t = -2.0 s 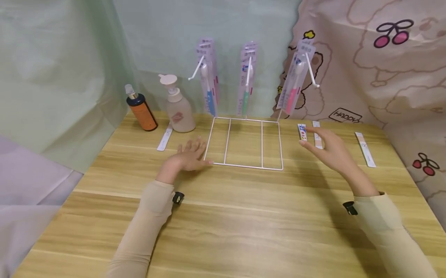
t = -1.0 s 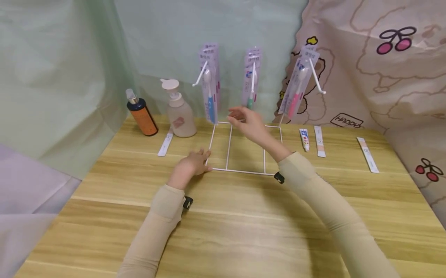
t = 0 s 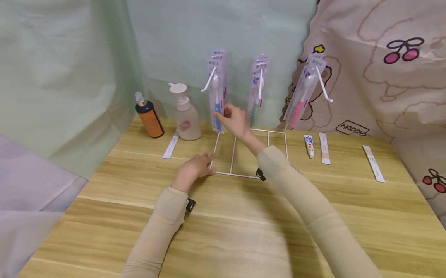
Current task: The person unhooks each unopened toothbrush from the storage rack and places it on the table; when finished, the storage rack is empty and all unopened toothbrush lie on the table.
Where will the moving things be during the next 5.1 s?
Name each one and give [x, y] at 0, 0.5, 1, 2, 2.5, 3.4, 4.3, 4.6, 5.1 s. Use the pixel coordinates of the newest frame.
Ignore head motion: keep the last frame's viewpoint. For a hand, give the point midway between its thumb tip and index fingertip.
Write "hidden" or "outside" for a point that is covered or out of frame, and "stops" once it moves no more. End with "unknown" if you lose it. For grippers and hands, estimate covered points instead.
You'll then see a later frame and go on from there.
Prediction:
packaged blue toothbrush: [217, 94] [223, 101] [220, 113] [217, 134] [231, 191] [222, 229] [212, 234] stops
right hand: [209, 113] [223, 125] [226, 142] [216, 165] [227, 211] [216, 239] [209, 248] [216, 232] [227, 159]

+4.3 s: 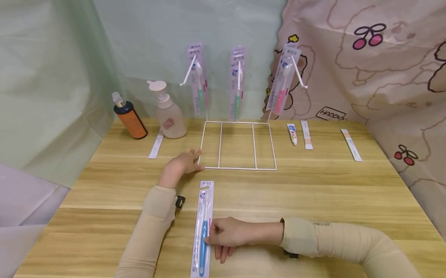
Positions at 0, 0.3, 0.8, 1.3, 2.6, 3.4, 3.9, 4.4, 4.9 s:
packaged green toothbrush: [199, 81] [199, 81] [199, 81] [199, 81] [198, 80] [203, 98] [199, 113] [200, 123] [203, 142]
right hand: [200, 243] [206, 226] [213, 154] [201, 116] [192, 106] [208, 129] [204, 146] [206, 155] [213, 179]

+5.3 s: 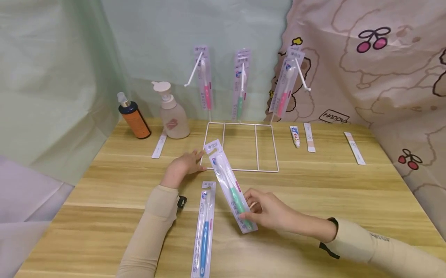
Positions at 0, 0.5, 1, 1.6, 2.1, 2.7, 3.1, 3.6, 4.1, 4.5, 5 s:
packaged green toothbrush: [231, 185] [242, 229] [234, 227] [229, 230] stops
right hand: [233, 213] [238, 250] [226, 245] [226, 253] [228, 241] [212, 153] [204, 123] [198, 107] [196, 97] [199, 100] [205, 114]

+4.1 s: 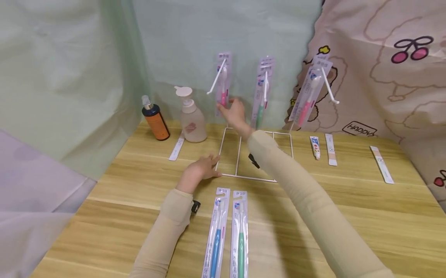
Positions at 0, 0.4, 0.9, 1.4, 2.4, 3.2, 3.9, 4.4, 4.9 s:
packaged pink toothbrush: [224, 86] [227, 87] [229, 93] [235, 101] [232, 124] [255, 142] [282, 202] [280, 235] [270, 238]
right hand: [216, 102] [218, 105] [224, 120] [239, 127] [242, 155] [256, 178] [280, 235] [277, 264] [266, 268]

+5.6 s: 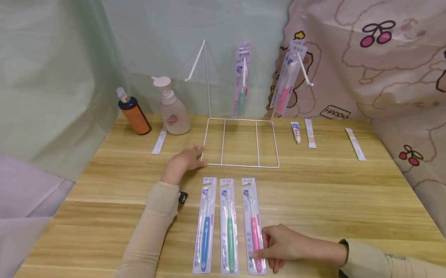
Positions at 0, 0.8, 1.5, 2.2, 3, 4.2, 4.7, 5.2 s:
packaged green toothbrush: [241, 83] [241, 83] [241, 83] [242, 82] [251, 91] [260, 123] [261, 125] [268, 154]
right hand: [251, 255] [259, 168] [242, 111] [232, 102] [251, 117] [266, 154] [271, 161] [271, 186]

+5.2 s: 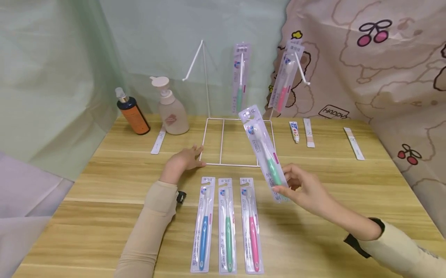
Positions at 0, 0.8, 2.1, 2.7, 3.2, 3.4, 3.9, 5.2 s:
packaged green toothbrush: [266, 154] [275, 201] [276, 223] stops
packaged green toothbrush: [240, 80] [240, 80] [240, 80] [240, 80] [240, 80] [240, 80] [240, 80] [255, 90]
right hand: [269, 185] [270, 222] [277, 250] [278, 196] [263, 140] [254, 126] [235, 107] [258, 119]

